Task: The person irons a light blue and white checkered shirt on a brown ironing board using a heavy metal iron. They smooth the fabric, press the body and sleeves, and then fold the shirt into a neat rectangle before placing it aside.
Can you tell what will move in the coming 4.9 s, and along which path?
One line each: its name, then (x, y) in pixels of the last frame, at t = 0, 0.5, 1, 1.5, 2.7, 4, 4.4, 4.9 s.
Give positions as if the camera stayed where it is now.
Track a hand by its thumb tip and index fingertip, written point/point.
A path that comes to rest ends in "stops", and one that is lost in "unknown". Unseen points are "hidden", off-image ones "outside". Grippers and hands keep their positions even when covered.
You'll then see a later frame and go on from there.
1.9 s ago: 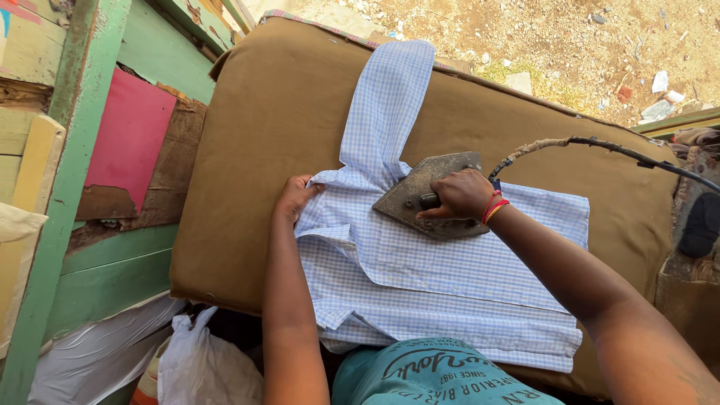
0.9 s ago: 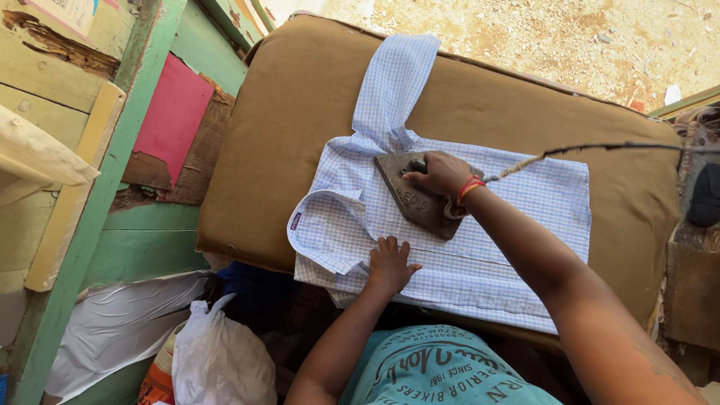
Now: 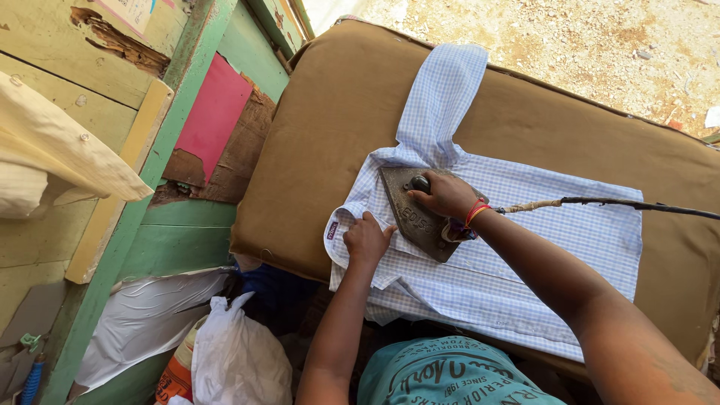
heavy metal iron: (425, 209) (403, 189) (399, 189) (394, 198) (450, 254) (399, 247) (414, 241) (452, 250)
light blue and white checkered shirt: (484, 236) (475, 225) (480, 225) (480, 230) (486, 236) (484, 255) (464, 246) (471, 246)
left hand: (389, 229)/(367, 221) (371, 235)/(367, 235) (342, 197)/(340, 201) (279, 248)/(264, 248) (366, 239)/(368, 229) (339, 198)/(345, 206) (412, 252)/(398, 236) (445, 260)/(435, 248)
right hand: (411, 194)/(424, 180) (383, 175)/(398, 163) (385, 186)/(396, 171) (374, 195)/(379, 168) (436, 263)/(445, 244) (382, 241)/(396, 232) (568, 302)/(579, 310) (602, 317)/(613, 324)

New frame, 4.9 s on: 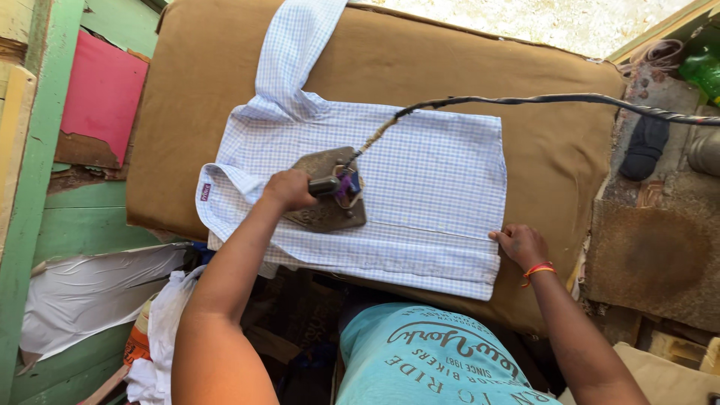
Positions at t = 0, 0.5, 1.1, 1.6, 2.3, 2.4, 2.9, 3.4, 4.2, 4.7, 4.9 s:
heavy metal iron: (323, 190) (427, 210) (494, 206) (505, 173) (479, 119) (465, 116) (384, 111) (368, 103) (381, 104) stops
light blue and white checkered shirt: (366, 186) (360, 181) (372, 179) (386, 172) (363, 180) (354, 181) (343, 187) (329, 178) (339, 204) (343, 203) (352, 193)
left hand: (314, 200)/(308, 191) (426, 221)/(420, 212) (456, 162)/(476, 144) (512, 110)/(503, 109) (326, 117)/(325, 116) (316, 118)/(316, 120) (318, 113)/(320, 114) (327, 192)/(328, 192) (249, 216)/(237, 220) (261, 202)/(257, 188) (264, 198)/(257, 200)
right hand: (491, 235)/(505, 241) (501, 236)/(510, 239) (482, 229)/(503, 214) (485, 189)/(512, 178) (470, 132)/(493, 119) (454, 129)/(479, 114) (368, 113)/(390, 102) (354, 111)/(376, 89) (426, 215)/(425, 216) (363, 277)/(375, 256) (450, 248)/(472, 231)

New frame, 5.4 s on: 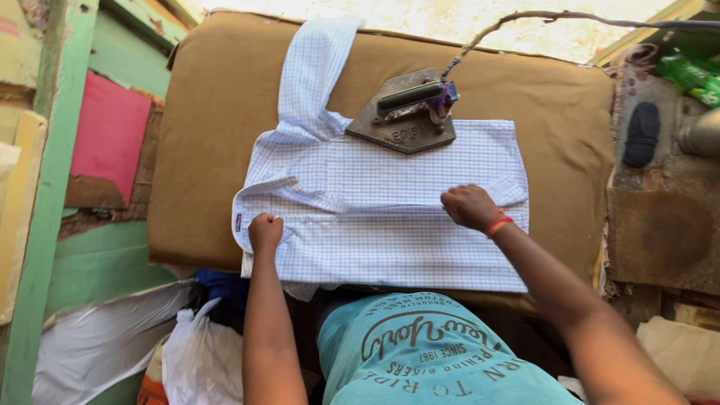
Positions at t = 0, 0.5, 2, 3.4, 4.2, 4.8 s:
light blue and white checkered shirt: (377, 197) (393, 197) (389, 196) (388, 194) stops
left hand: (278, 221)/(275, 225) (290, 221)/(286, 220) (293, 219)/(289, 221) (293, 217)/(285, 215) (254, 201)/(245, 200) (314, 238)/(311, 226)
right hand: (449, 209)/(453, 212) (366, 215)/(365, 205) (295, 222)/(292, 223) (298, 235)/(303, 233) (291, 236)/(289, 210) (322, 225)/(314, 212)

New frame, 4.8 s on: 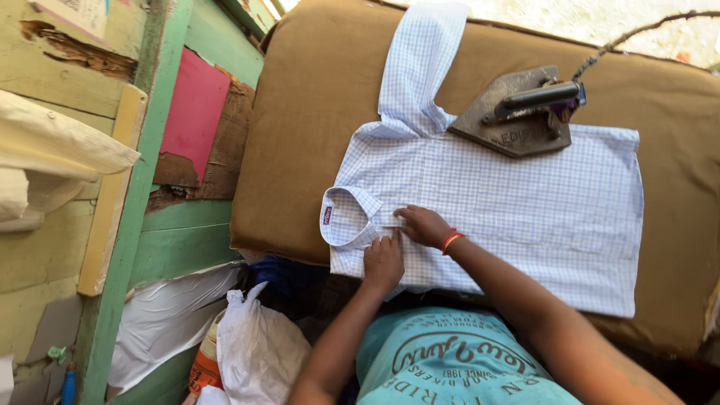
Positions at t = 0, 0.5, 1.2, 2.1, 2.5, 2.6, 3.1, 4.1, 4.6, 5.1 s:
heavy metal iron: (516, 111) (516, 111) (516, 111) (520, 145) (605, 173) (627, 172) (664, 148) (699, 166) outside outside
light blue and white checkered shirt: (478, 208) (488, 193) (488, 186) (464, 196) (486, 195) (488, 195) (492, 200) (508, 195) (476, 199) (471, 186)
left hand: (397, 242)/(394, 229) (398, 216)/(398, 220) (398, 210)/(386, 208) (494, 259)/(499, 245) (478, 261)/(485, 260) (480, 265)/(487, 264) (558, 262)/(553, 244) (634, 281)/(633, 273) (505, 266)/(502, 258) (341, 195)/(318, 187)
right hand: (404, 228)/(396, 214) (408, 210)/(405, 212) (405, 207)/(405, 207) (521, 131)/(531, 96) (613, 158)/(638, 132) (633, 154)/(661, 131) (650, 129)/(665, 111) (671, 128)/(667, 106) outside outside

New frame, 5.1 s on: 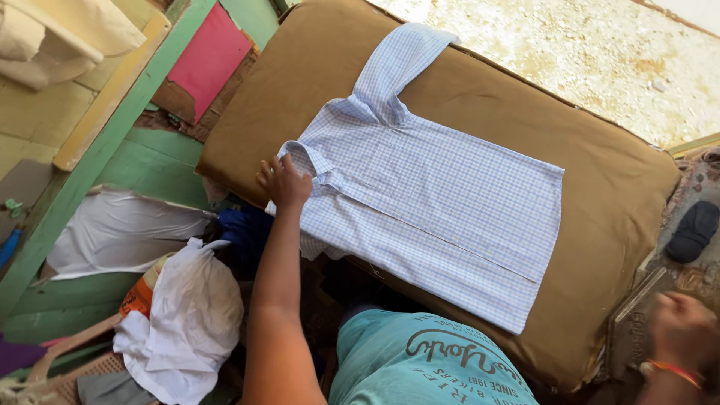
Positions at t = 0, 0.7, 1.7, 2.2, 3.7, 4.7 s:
light blue and white checkered shirt: (422, 202) (422, 215) (449, 107) (496, 165) (450, 209) (442, 230)
left hand: (307, 175)/(289, 161) (323, 197)/(301, 170) outside (370, 151)/(372, 153) (358, 183)/(351, 172) (296, 239)/(297, 209)
right hand: (631, 282)/(639, 285) (533, 288)/(544, 289) (585, 227)/(589, 222) (648, 265)/(654, 257) (548, 309)/(551, 311) (562, 337)/(564, 344)

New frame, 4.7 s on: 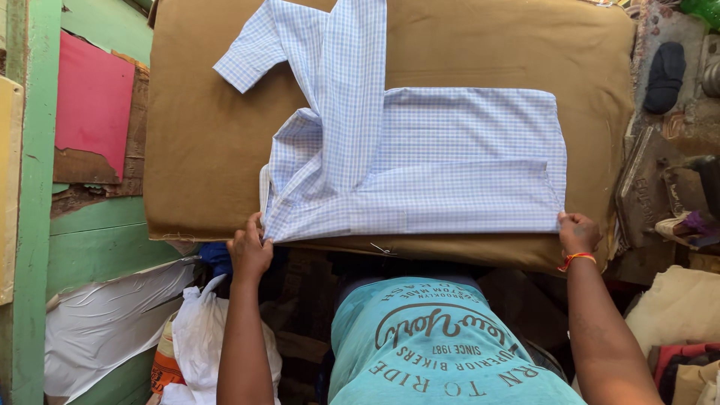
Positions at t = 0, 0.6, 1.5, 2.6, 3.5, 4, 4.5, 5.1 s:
light blue and white checkered shirt: (411, 163) (407, 163) (408, 145) (420, 162) (421, 156) (426, 155) (429, 158) (415, 165)
left hand: (273, 239)/(258, 210) (413, 229)/(415, 194) (411, 218)/(409, 179) (381, 250)/(386, 240) (290, 215)/(263, 199) (255, 185)/(257, 185) (265, 161)/(270, 169) (294, 124)/(298, 119)
right hand: (559, 211)/(563, 216) (416, 213)/(427, 183) outside (410, 155)/(403, 157) (382, 201)/(381, 158) (380, 225)/(372, 169) (386, 227)/(376, 176) (522, 106)/(516, 99)

